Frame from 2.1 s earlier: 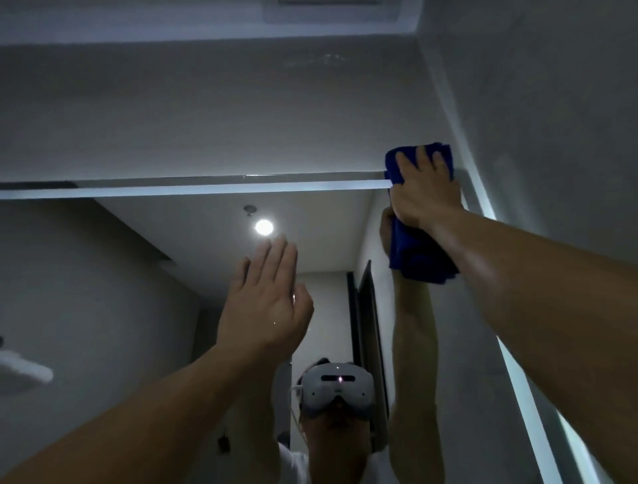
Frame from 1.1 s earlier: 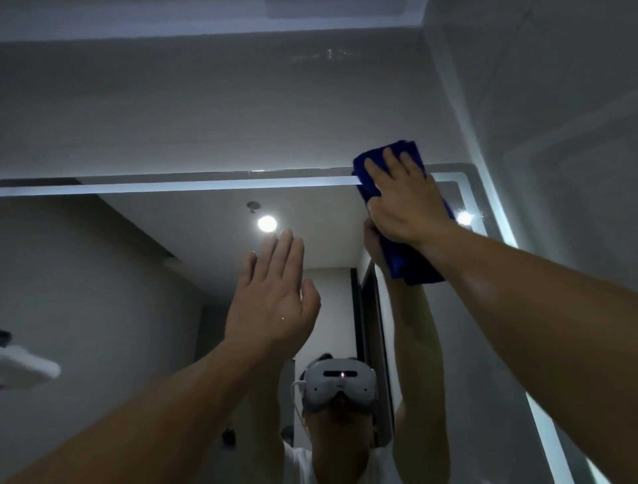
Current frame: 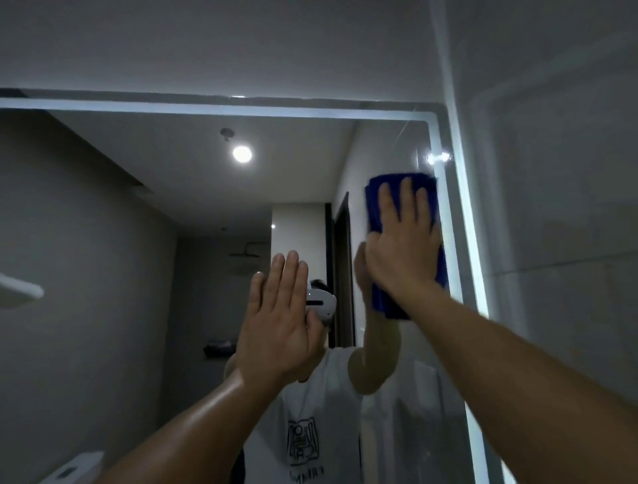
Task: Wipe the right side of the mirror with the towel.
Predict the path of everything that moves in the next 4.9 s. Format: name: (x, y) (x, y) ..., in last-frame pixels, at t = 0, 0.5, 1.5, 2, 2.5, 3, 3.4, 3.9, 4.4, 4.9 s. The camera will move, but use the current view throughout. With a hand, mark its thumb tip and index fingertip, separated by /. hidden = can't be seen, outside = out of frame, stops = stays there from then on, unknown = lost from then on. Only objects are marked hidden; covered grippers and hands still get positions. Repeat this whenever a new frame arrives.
blue towel: (405, 245) (405, 311) (475, 442) outside outside (488, 479) outside outside (467, 342) (462, 306)
left hand: (312, 308)/(299, 265) (311, 306)/(297, 264) (346, 385)/(338, 332) (353, 394)/(355, 343) (354, 395)/(357, 345) (353, 396)/(356, 345) (355, 396)/(357, 345) (354, 395)/(357, 345) (352, 398)/(353, 346) (359, 382)/(355, 342)
right hand: (376, 232)/(390, 183) (378, 302)/(386, 253) (446, 428)/(459, 373) outside/(460, 479) outside (455, 464)/(472, 409) outside outside/(467, 468) (443, 332)/(451, 282) (436, 291)/(446, 246)

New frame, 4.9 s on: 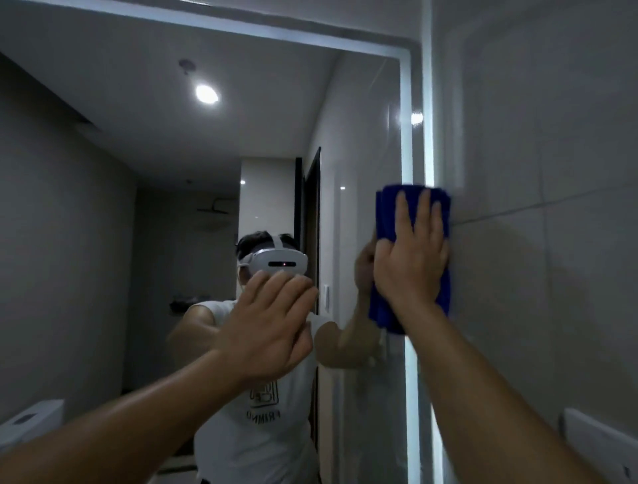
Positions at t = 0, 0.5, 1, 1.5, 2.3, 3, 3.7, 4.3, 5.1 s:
blue towel: (412, 255) (401, 222) (410, 97) (367, 86) (408, 72) (399, 165) (408, 369) outside hidden
left hand: (306, 324)/(306, 288) (284, 173)/(279, 143) (286, 169)/(276, 120) (288, 166)/(271, 118) (286, 167)/(271, 116) (298, 207)/(292, 167) (307, 365)/(303, 314) outside/(312, 428) outside
right hand: (389, 240)/(404, 196) (383, 200)/(400, 153) (393, 69)/(404, 18) (342, 73)/(328, 22) (393, 34)/outside (381, 157)/(371, 112) (389, 368)/(389, 316) outside unknown

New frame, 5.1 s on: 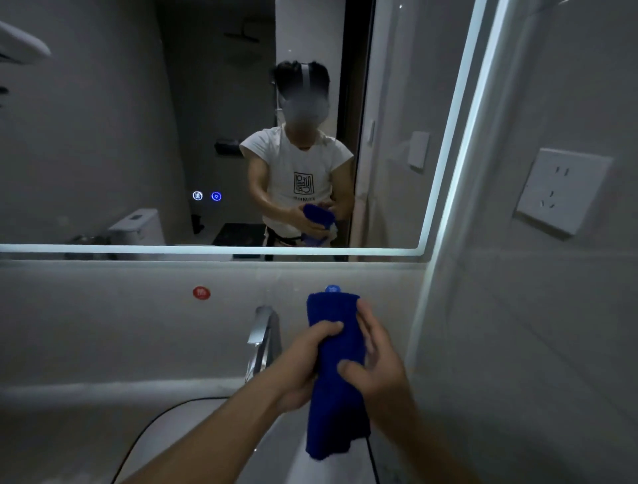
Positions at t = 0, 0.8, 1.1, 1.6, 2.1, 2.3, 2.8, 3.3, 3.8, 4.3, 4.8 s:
blue towel: (336, 371) (345, 442) (357, 421) (359, 389) (341, 351) (367, 338) (417, 228) (407, 246) (409, 235) (432, 146) (432, 147)
left hand: (346, 330)/(358, 332) (333, 396)/(364, 365) (353, 388)/(361, 368) (327, 326)/(332, 324) (339, 280)/(357, 271) (351, 277)/(357, 272) (391, 204)/(392, 199) (380, 152)/(387, 128) (382, 143)/(391, 113) (384, 132)/(392, 96) (385, 111)/(394, 73)
right hand: (333, 364)/(355, 302) (365, 365)/(356, 348) (389, 350)/(394, 346) (413, 343)/(410, 312) (390, 325)/(383, 337) (410, 297)/(409, 296) (418, 217)/(441, 200) (392, 247)/(409, 230) (395, 234)/(408, 218) (404, 143)/(431, 114) (405, 140)/(435, 110)

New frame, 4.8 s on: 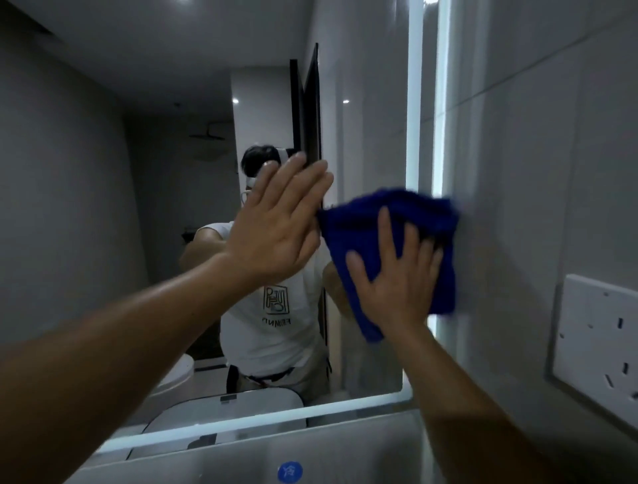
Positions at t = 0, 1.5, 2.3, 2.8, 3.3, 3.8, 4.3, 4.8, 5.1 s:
blue towel: (393, 255) (394, 47) outside outside outside outside outside (325, 31) (352, 15)
left hand: (318, 218)/(321, 170) (251, 91)/(233, 35) (254, 98)/(237, 46) (241, 66)/(232, 53) (200, 21)/outside (207, 24)/outside (204, 24)/outside (197, 29)/outside (223, 103)/(209, 57)
right hand: (354, 250)/(387, 208) (345, 20)/outside outside outside outside outside outside (278, 53)/outside outside

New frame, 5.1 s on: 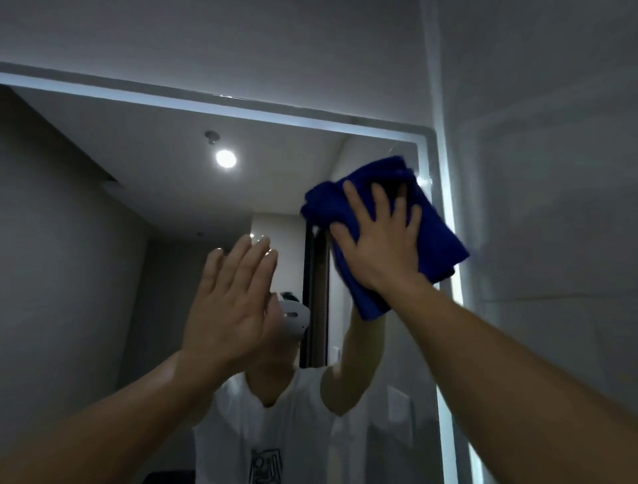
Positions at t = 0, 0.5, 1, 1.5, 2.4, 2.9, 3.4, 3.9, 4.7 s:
blue towel: (384, 234) (403, 258) (405, 298) (397, 411) (416, 395) outside outside outside outside
left hand: (274, 292)/(267, 253) (273, 315)/(266, 273) (274, 316)/(266, 271) (274, 316)/(266, 270) (264, 435)/(254, 372) (265, 438)/(255, 377) (266, 439)/(255, 378) (266, 440)/(255, 378) (264, 445)/(255, 380)
right hand: (339, 220)/(353, 180) (356, 244)/(376, 204) (354, 274)/(382, 235) (345, 406)/(354, 344) (359, 374)/(390, 329) outside/(379, 448) outside outside outside

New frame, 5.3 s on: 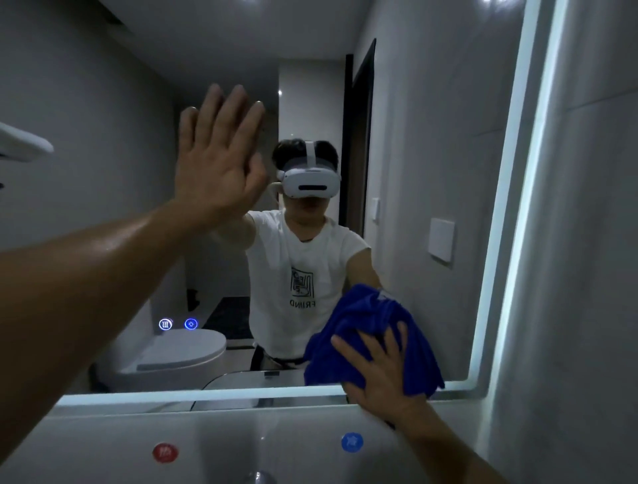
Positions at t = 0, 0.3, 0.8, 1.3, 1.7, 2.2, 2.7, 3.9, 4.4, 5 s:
blue towel: (374, 344) (407, 197) (412, 194) (384, 227) (378, 140) (396, 29) (446, 2) outside outside outside
left hand: (257, 154)/(253, 100) (259, 155)/(252, 101) (258, 157)/(251, 103) (261, 156)/(253, 105) (259, 158)/(254, 108) (261, 157)/(255, 109) (262, 156)/(232, 101) (193, 1)/outside outside outside
right hand: (341, 375)/(333, 322) (354, 184)/(387, 136) (366, 200)/(377, 140) (355, 252)/(336, 206) (327, 130)/(351, 73) (339, 6)/outside outside outside outside outside

